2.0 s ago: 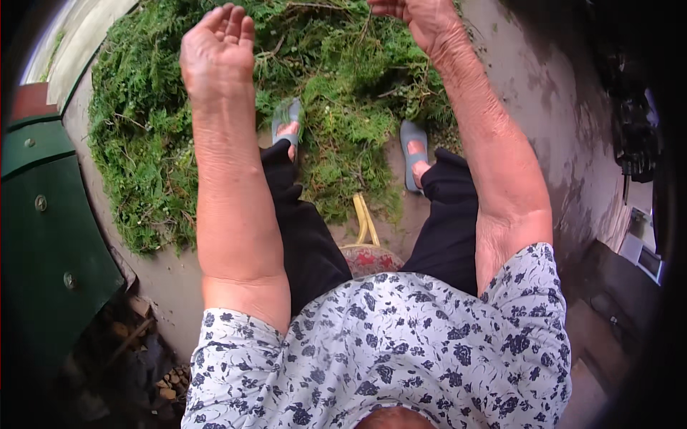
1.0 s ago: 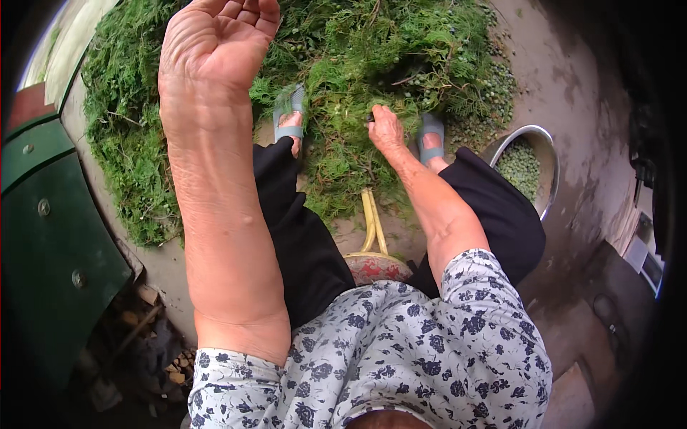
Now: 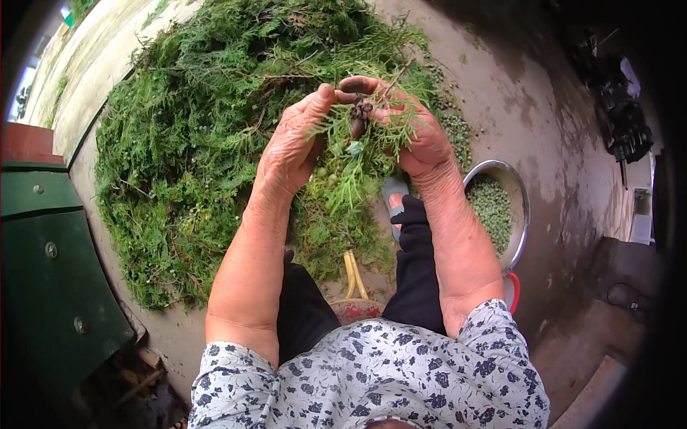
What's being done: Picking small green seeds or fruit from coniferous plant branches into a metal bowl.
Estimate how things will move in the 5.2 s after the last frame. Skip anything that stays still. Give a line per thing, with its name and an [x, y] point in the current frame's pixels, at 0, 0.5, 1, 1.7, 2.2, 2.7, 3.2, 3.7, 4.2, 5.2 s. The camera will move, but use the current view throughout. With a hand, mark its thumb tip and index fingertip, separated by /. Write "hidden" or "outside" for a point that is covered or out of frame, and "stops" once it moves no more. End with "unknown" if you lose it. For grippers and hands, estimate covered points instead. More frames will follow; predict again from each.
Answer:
small green conifer sprig: [363, 131] [360, 125] [365, 120] [351, 122] [342, 108] [355, 109] [350, 113] [345, 107] [345, 113] [347, 114]
left hand: [329, 87]/[351, 95] [350, 106]/[359, 99] [348, 96]/[349, 97] [339, 94]/[327, 92] [327, 88]/[316, 87] [359, 99]/[351, 95] [360, 106]/[358, 107] [330, 88]/[332, 87] [329, 98]/[323, 91] [330, 95]/[322, 91]
right hand: [373, 105]/[348, 82] [366, 108]/[356, 101] [391, 89]/[388, 79] [366, 107]/[368, 100] [407, 84]/[396, 83] [370, 112]/[379, 94] [370, 116]/[369, 96] [406, 83]/[401, 78] [363, 123]/[361, 106] [403, 86]/[391, 75]

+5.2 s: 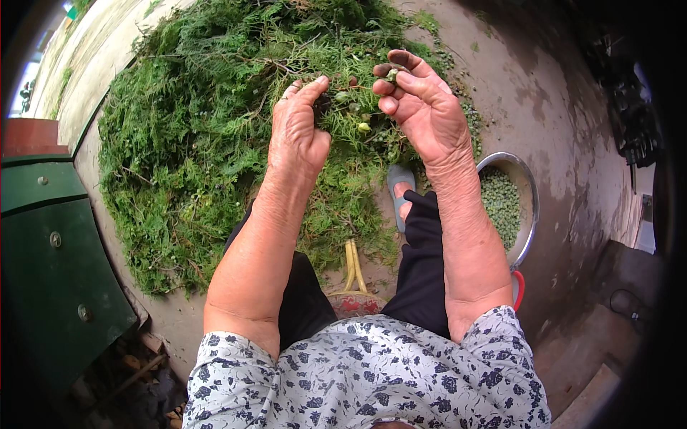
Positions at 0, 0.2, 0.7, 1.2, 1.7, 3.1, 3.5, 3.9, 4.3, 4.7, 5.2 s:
left hand: [326, 78]/[319, 75] [330, 82]/[317, 74] [346, 95]/[325, 78] [332, 87]/[320, 80] [338, 89]/[320, 78] [355, 92]/[316, 67] [361, 98]/[321, 71] [356, 92]/[309, 76] [338, 82]/[287, 76] [351, 93]/[310, 66] [313, 56]/[330, 64]
right hand: [404, 69]/[393, 57] [356, 109]/[353, 90] [355, 105]/[356, 92] [398, 70]/[386, 70] [354, 99]/[354, 103] [366, 99]/[371, 77] [370, 97]/[371, 87] [402, 71]/[393, 68] [366, 102]/[365, 90] [368, 92]/[364, 93] [421, 68]/[408, 64]

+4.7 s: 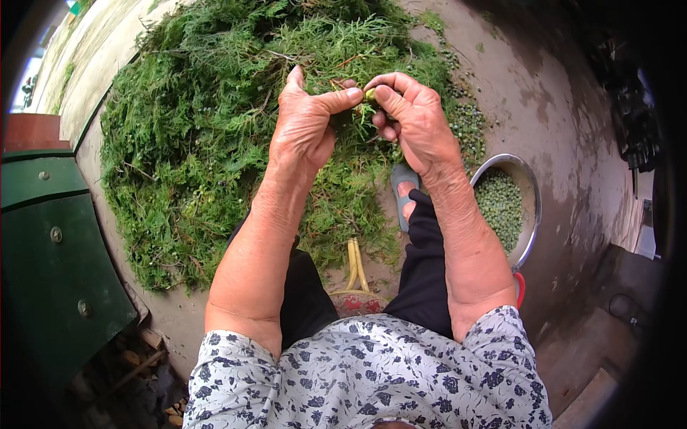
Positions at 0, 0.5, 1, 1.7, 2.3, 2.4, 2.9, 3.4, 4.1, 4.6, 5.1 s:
small green conifer sprig: [348, 86] [352, 87] [352, 90] [355, 88] [381, 100] [371, 139] hidden hidden hidden hidden hidden
left hand: [357, 92]/[315, 64] [320, 53]/[336, 62] [323, 60]/[339, 68] [295, 60]/[331, 58] [373, 111]/[366, 104] [371, 162]/[364, 163] [189, 15]/[188, 13] [351, 223]/[353, 215] [328, 246]/[330, 243] [319, 199]/[302, 194] [310, 192]/[310, 190]
right hand: [374, 91]/[370, 92] [428, 68]/[415, 64] [374, 94]/[372, 84] [528, 207]/[530, 204] [532, 205]/[535, 200] [525, 193]/[527, 184] [490, 199]/[487, 190] [458, 189]/[450, 180] [450, 152]/[440, 148] [486, 171]/[470, 158] [476, 163]/[459, 151]

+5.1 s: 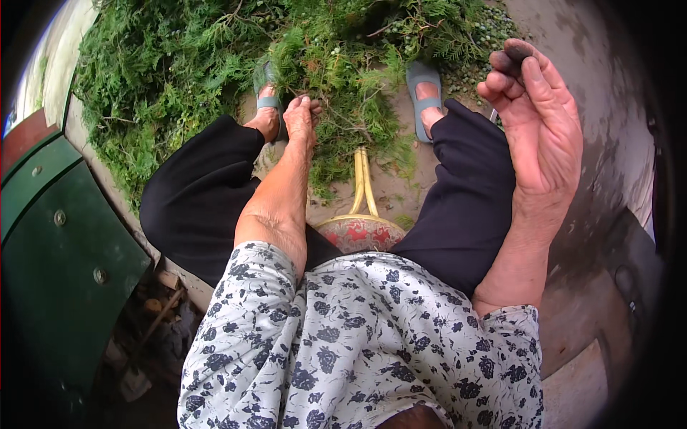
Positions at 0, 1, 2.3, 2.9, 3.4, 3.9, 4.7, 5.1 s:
forked conifer branch with green seeds: [320, 91] [314, 86] [306, 147] [325, 252] [330, 283] [329, 277] [352, 131] [360, 107]
left hand: [308, 98]/[308, 95] [308, 103]/[294, 100] [328, 144]/[325, 121] [350, 226]/[341, 217] [319, 268]/[327, 244] [225, 245]/[223, 214] [246, 334]/[260, 308] [196, 205]/[186, 187]
right hand: [538, 67]/[510, 43] [542, 69]/[516, 49] [366, 160]/[360, 116] [350, 241]/[345, 227] [466, 203]/[456, 178] [574, 187]/[580, 178] [380, 169]/[375, 173] [396, 155]/[386, 138]

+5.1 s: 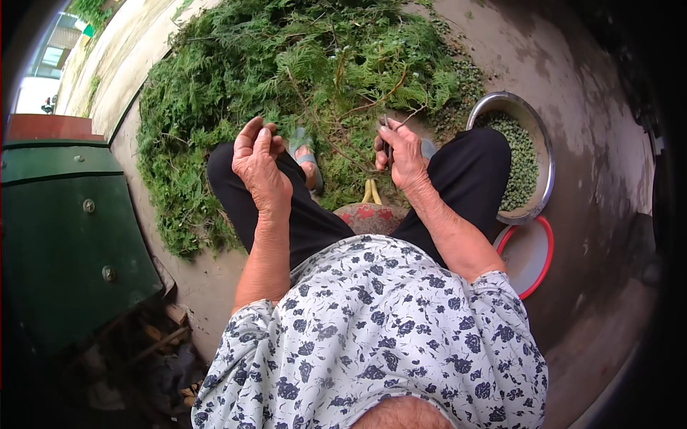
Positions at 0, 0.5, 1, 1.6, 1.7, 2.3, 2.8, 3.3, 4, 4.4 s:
forked conifer branch with green seeds: [360, 102] [359, 97] [341, 120] [338, 153] [338, 154] [344, 161] [341, 160] [348, 163] stops
left hand: [263, 129]/[260, 119] [323, 98]/[304, 93] [308, 101]/[305, 106] [329, 126]/[331, 126] [335, 132]/[334, 127] [355, 142]/[352, 135] [345, 136]/[343, 131] [360, 154]/[355, 146] [355, 136]/[354, 140] [357, 145]/[355, 144]
right hand: [383, 127]/[377, 123] [378, 143]/[380, 125] [369, 154]/[366, 152] [359, 133]/[349, 123] [358, 139]/[349, 128] [366, 132]/[357, 132] [356, 140]/[352, 136] [378, 122]/[369, 115] [366, 127]/[362, 127] [376, 132]/[368, 133]

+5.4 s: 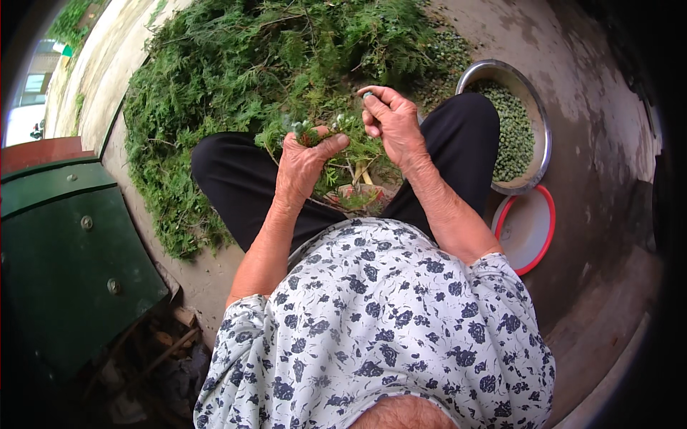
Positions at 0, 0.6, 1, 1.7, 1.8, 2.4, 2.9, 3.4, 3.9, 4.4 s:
forked conifer branch with green seeds: [327, 150] [325, 157] [333, 150] [348, 147] [354, 147] [337, 153] [344, 151] [357, 151] stops
left hand: [341, 139]/[334, 139] [345, 148]/[340, 147] [348, 134]/[333, 135] [369, 124]/[360, 133] [375, 125]/[365, 133] [374, 146]/[361, 142] [387, 145]/[361, 144] [384, 133]/[374, 133] [365, 130]/[363, 130] [366, 128]/[362, 128]
right hand: [366, 99]/[361, 97] [343, 135]/[338, 133] [421, 78]/[412, 76] [552, 113]/[555, 114] [561, 114]/[564, 114] [356, 127]/[349, 113] [372, 124]/[366, 117] [378, 107]/[374, 101] [374, 113]/[372, 100] [494, 73]/[496, 63]

